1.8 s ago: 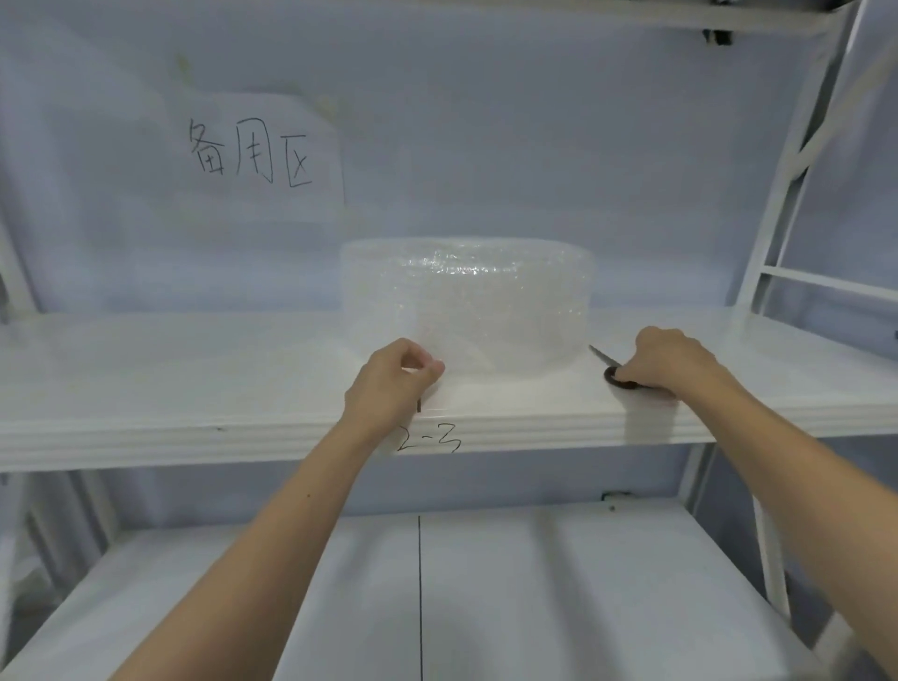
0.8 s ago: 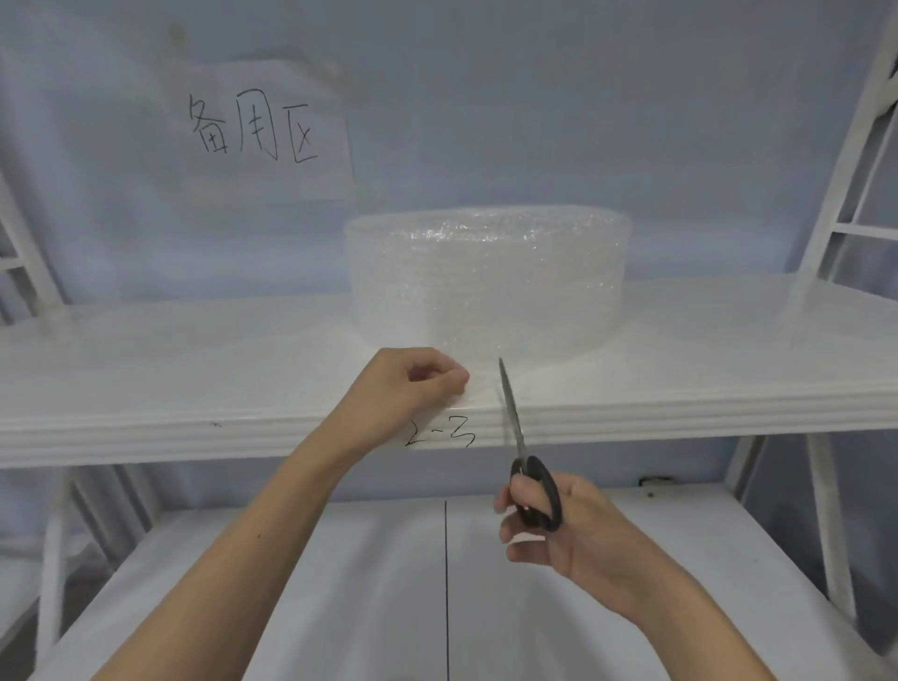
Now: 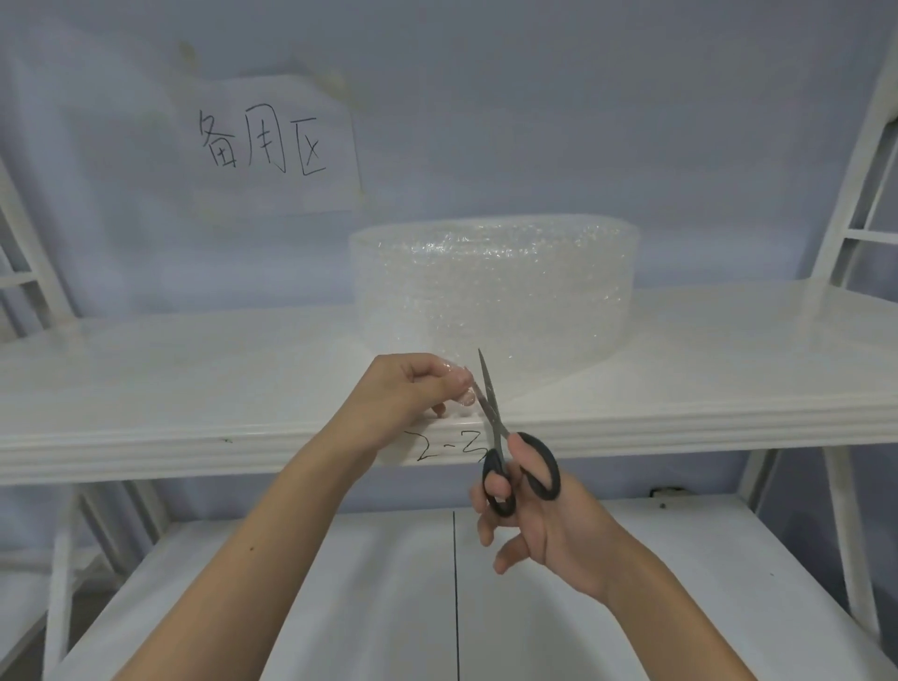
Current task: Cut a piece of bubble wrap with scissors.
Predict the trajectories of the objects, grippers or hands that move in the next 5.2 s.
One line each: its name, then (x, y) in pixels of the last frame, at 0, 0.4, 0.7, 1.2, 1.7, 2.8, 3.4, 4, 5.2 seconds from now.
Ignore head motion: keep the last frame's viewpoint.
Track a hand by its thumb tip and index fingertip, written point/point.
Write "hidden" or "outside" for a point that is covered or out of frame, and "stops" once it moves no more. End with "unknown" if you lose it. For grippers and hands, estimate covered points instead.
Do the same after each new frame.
black-handled scissors: (501, 437) (494, 427) (496, 428) (487, 429) (488, 433) (481, 415) (471, 404) (473, 409) (479, 388)
left hand: (470, 374)/(470, 394) (470, 376)/(470, 388) (473, 389)/(470, 399) (462, 352)/(467, 395) (457, 365)/(458, 398) (455, 358)/(454, 395) (455, 350)/(451, 394) (452, 347)/(449, 383) (447, 329)/(454, 368)
right hand: (497, 438)/(506, 498) (486, 438)/(503, 489) (490, 435)/(506, 490) (478, 439)/(502, 487) (481, 441)/(500, 492) (472, 421)/(486, 478) (458, 417)/(482, 470) (458, 415)/(478, 474) (468, 398)/(490, 460)

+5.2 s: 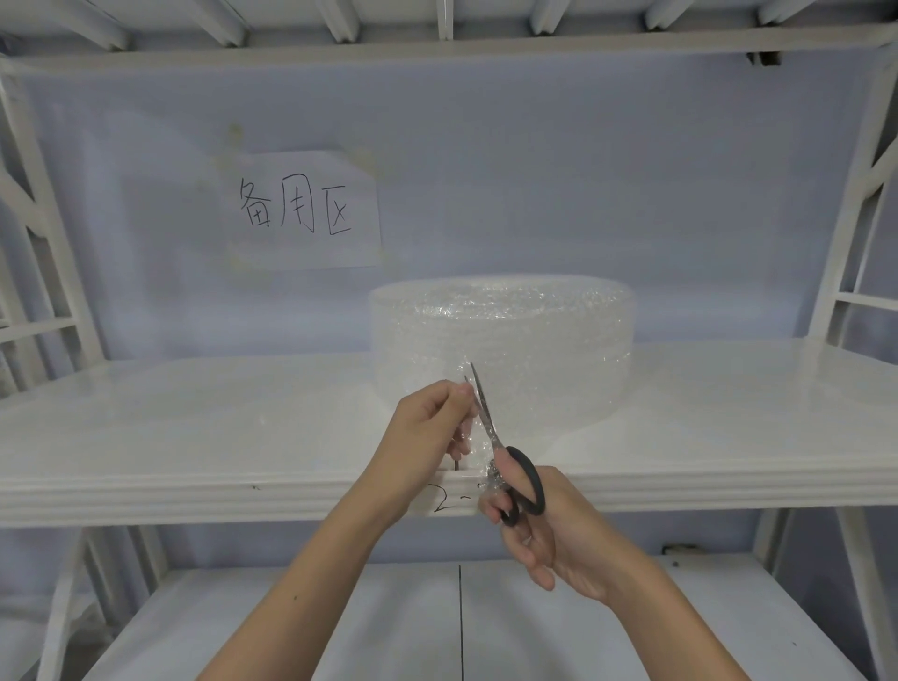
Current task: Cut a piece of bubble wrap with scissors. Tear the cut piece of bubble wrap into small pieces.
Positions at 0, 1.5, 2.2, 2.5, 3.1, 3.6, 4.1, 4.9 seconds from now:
black-handled scissors: (497, 444) (495, 432) (493, 412) (486, 405) (543, 344) (668, 383) (643, 398) (602, 423)
small piece of bubble wrap: hidden hidden hidden hidden (432, 451) (436, 431) (438, 421) (334, 439)
left hand: (466, 386)/(472, 423) (461, 366)/(461, 413) (472, 396)/(472, 435) (472, 404)/(473, 437) (414, 396)/(420, 435) (430, 389)/(437, 430) (426, 383)/(439, 420) (329, 410)/(336, 390)
right hand: (487, 453)/(507, 513) (484, 444)/(506, 496) (478, 412)/(486, 473) (469, 402)/(473, 468) (503, 374)/(503, 376) (658, 375)/(646, 428) (589, 385)/(598, 409) (342, 405)/(339, 412)

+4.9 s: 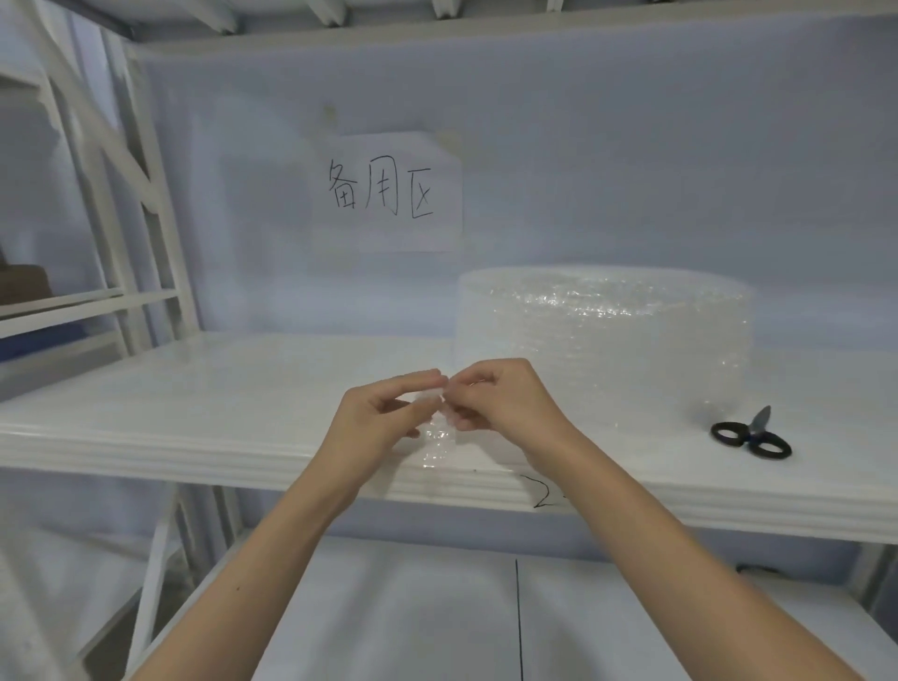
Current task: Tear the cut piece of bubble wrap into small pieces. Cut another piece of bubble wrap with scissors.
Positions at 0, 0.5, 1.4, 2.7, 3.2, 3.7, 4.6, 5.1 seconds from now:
black-handled scissors: (754, 435) (754, 435) (754, 435) (754, 435) (754, 435) (789, 444) (723, 559) (704, 548)
small piece of bubble wrap: (439, 425) (422, 425) (418, 401) (321, 403) stops
left hand: (437, 396)/(446, 376) (414, 401)/(424, 383) (406, 404)/(422, 391) (315, 386)/(320, 371) (556, 407)/(560, 418) (605, 432)/(620, 421) (607, 442)/(610, 445) (601, 427)/(599, 438)
right hand: (447, 392)/(443, 398) (432, 387)/(428, 375) (427, 376)/(415, 368) (389, 342)/(373, 342) (738, 402)/(758, 441) (784, 439)/(810, 440) (686, 599)/(684, 612) (677, 545)/(681, 613)

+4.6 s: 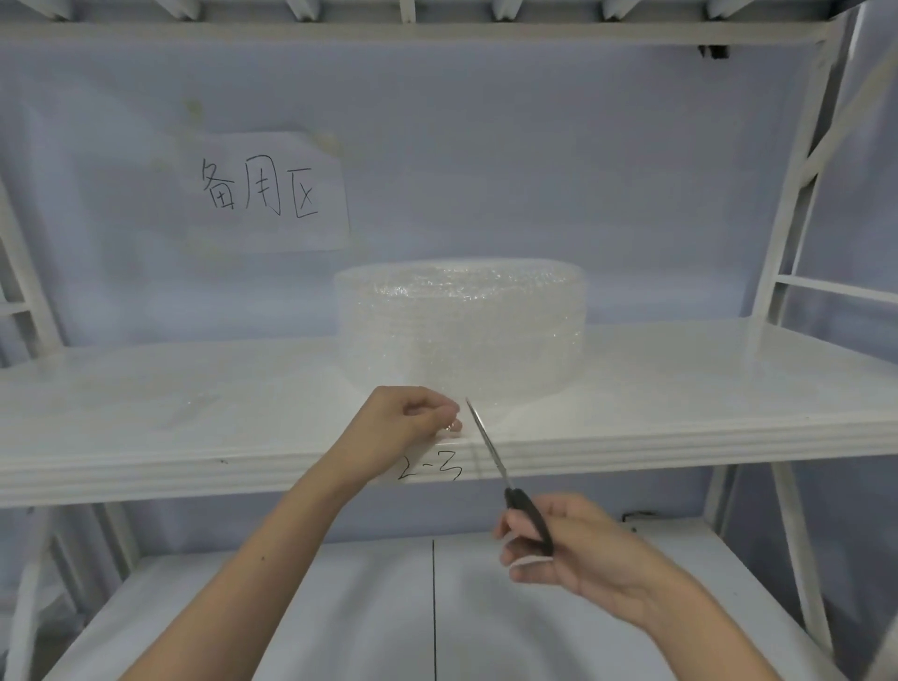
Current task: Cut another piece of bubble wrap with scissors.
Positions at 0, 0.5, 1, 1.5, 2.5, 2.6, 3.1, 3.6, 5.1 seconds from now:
black-handled scissors: (509, 487) (497, 482) (482, 489) (471, 445) (463, 447) (464, 445) (462, 430) (459, 424) (454, 429)
left hand: (452, 410)/(457, 413) (448, 398)/(448, 408) (440, 389)/(442, 400) (443, 402)/(434, 409) (437, 385)/(442, 417) (437, 391)/(443, 420) (444, 381)/(445, 422) (436, 381)/(439, 403) (435, 384)/(435, 410)
right hand: (496, 528)/(499, 540) (491, 486)/(499, 542) (481, 495)/(488, 553) (461, 446)/(476, 494) (455, 456)/(472, 497) (452, 446)/(472, 495) (451, 439)/(468, 477) (451, 432)/(463, 476) (442, 442)/(456, 486)

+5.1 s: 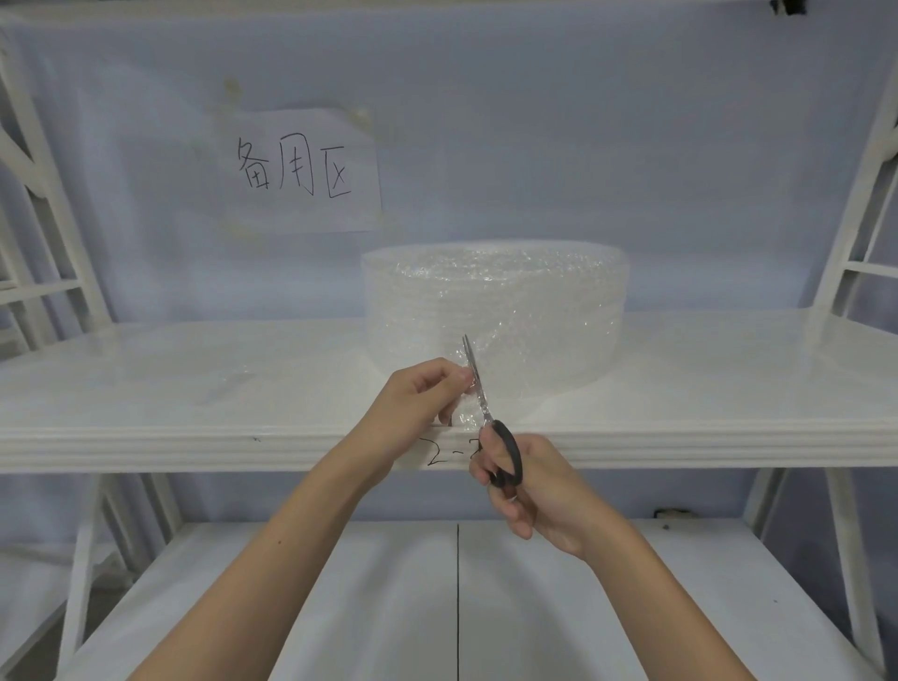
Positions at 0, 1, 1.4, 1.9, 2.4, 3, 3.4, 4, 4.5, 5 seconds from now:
black-handled scissors: (488, 418) (487, 414) (486, 415) (484, 410) (488, 409) (491, 411) (488, 412) (491, 433) (479, 401) (478, 403)
right hand: (475, 431)/(489, 476) (478, 422)/(493, 472) (463, 422)/(486, 477) (474, 407)/(468, 471) (482, 403)/(483, 471) (491, 405)/(479, 476) (480, 418)/(472, 471) (484, 441)/(475, 496) (470, 403)/(459, 455) (458, 412)/(479, 461)

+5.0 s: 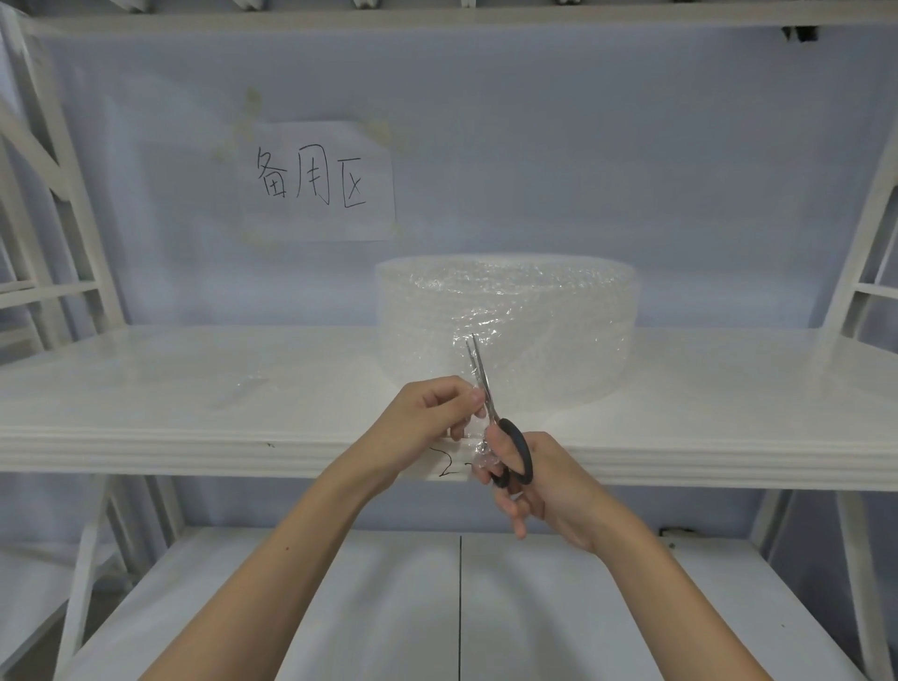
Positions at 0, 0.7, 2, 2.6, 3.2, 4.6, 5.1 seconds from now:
black-handled scissors: (494, 416) (496, 415) (489, 418) (491, 411) (487, 405) (489, 406) (486, 396)
left hand: (480, 394)/(481, 418) (487, 383)/(485, 422) (468, 371)/(465, 405) (473, 374)/(467, 406) (470, 373)/(474, 402) (473, 366)/(475, 385) (470, 372)/(474, 389)
right hand: (475, 424)/(494, 474) (489, 419)/(490, 471) (472, 422)/(488, 478) (477, 413)/(490, 473) (477, 409)/(494, 463) (471, 415)/(495, 461) (470, 402)/(492, 455)

